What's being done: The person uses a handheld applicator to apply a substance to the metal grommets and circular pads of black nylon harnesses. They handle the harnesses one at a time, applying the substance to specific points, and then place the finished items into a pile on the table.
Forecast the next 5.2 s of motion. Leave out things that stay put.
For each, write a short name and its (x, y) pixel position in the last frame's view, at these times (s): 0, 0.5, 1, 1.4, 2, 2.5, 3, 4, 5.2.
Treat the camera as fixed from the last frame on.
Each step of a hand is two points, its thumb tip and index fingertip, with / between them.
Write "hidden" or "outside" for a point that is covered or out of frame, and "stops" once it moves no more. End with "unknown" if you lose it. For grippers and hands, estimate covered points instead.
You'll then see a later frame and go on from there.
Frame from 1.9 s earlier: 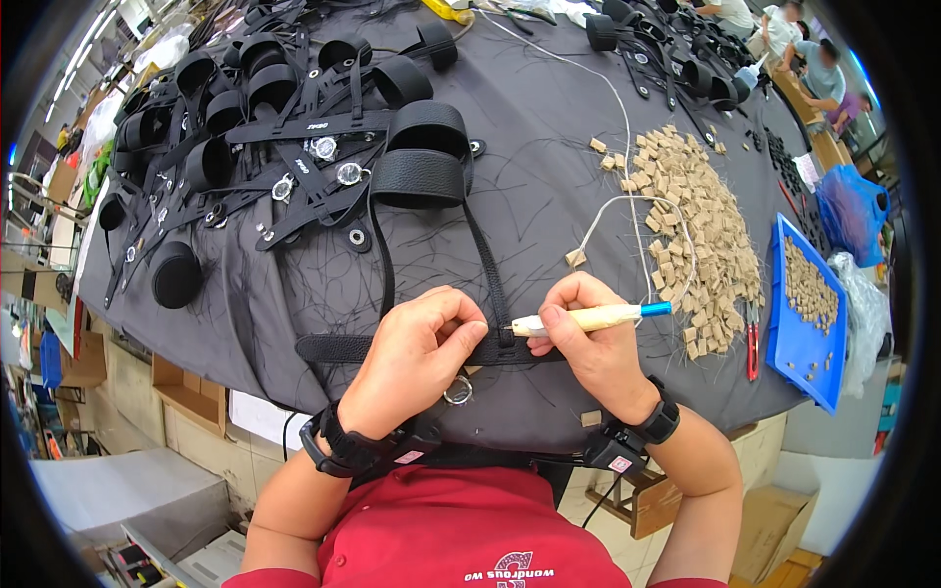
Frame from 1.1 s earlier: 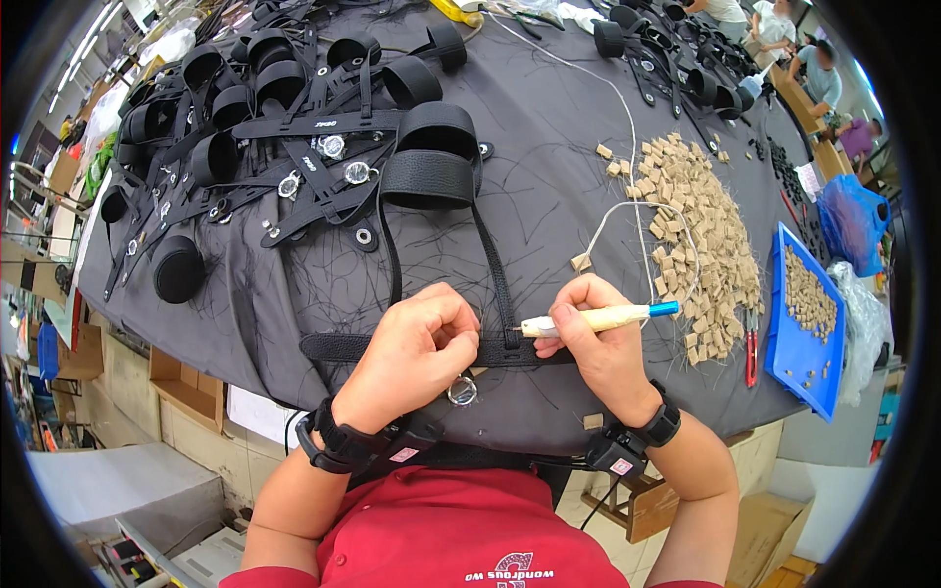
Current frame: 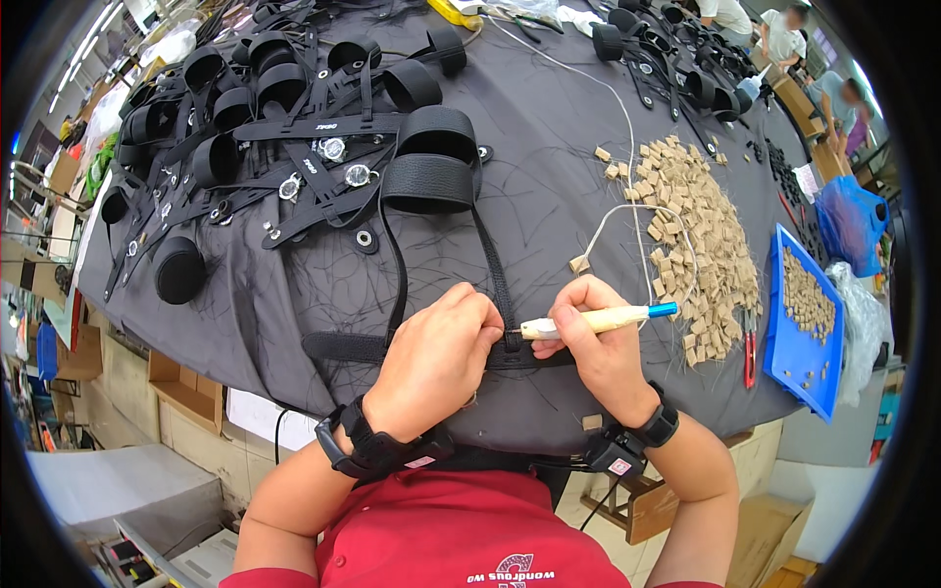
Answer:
cream applicator pen with blue end and cord: (598, 320) (599, 322) (597, 321) (594, 323) (593, 323) (600, 316) (643, 320) (494, 292) (492, 333)
black nylon harness with metal ring: (491, 256) (489, 259) (486, 261) (484, 260) (485, 262) (485, 262) (472, 262) (459, 238) (478, 255)
left hand: (492, 331)/(488, 328) (472, 340)/(471, 338) (494, 323)/(490, 320) (493, 325)/(491, 318) (492, 323)/(491, 315) (469, 323)/(469, 316) (348, 373)/(353, 351) (381, 338)/(371, 343) (387, 330)/(381, 331)
right hand: (554, 305)/(554, 313) (557, 309)/(554, 316) (554, 308)/(552, 317) (548, 312)/(550, 318) (546, 313)/(549, 318) (561, 301)/(558, 311) (598, 298)/(596, 308) (442, 285)/(449, 299) (437, 332)/(446, 328)

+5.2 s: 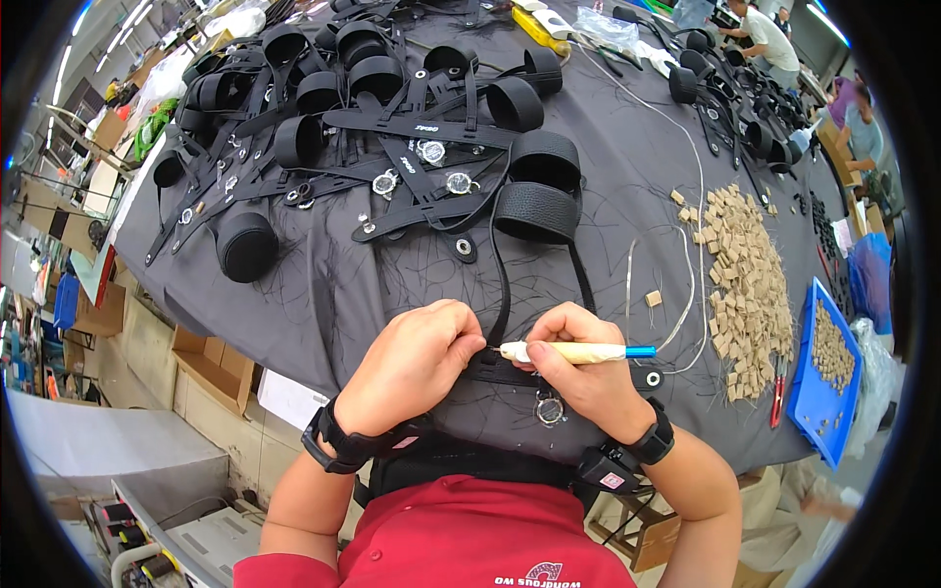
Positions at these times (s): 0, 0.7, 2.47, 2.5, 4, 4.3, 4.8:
cream applicator pen with blue end and cord: (576, 353) (574, 353) (613, 317) (625, 313) (574, 347) (577, 347) (846, 344)
black nylon harness with metal ring: (581, 279) (580, 280) (582, 269) (582, 269) (578, 280) (581, 281) (589, 312)
left hand: (475, 339)/(468, 339) (476, 337)/(468, 338) (319, 274)/(312, 245) (302, 274)/(288, 230) (484, 383)/(471, 351) (484, 383)/(471, 351) (482, 244)/(482, 206)
right hand: (526, 346)/(533, 343) (524, 350)/(530, 345) (585, 301)/(573, 305) (605, 291)/(589, 297) (528, 343)/(531, 339) (535, 338)/(537, 337) (867, 323)/(837, 313)

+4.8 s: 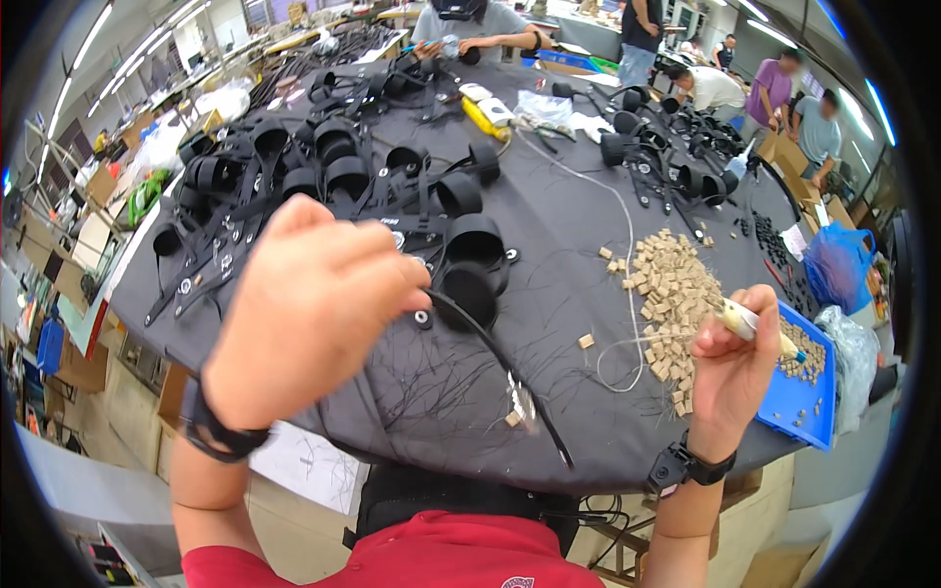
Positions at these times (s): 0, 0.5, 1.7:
cream applicator pen with blue end and cord: (760, 331) (688, 327) (597, 345)
black nylon harness with metal ring: (493, 345) (519, 390) (509, 404)
left hand: (414, 307)/(412, 283) (442, 303)/(443, 297) (519, 361)/(517, 354)
right hand: (778, 305)/(745, 308) (673, 307)/(650, 306) (561, 338)/(565, 347)

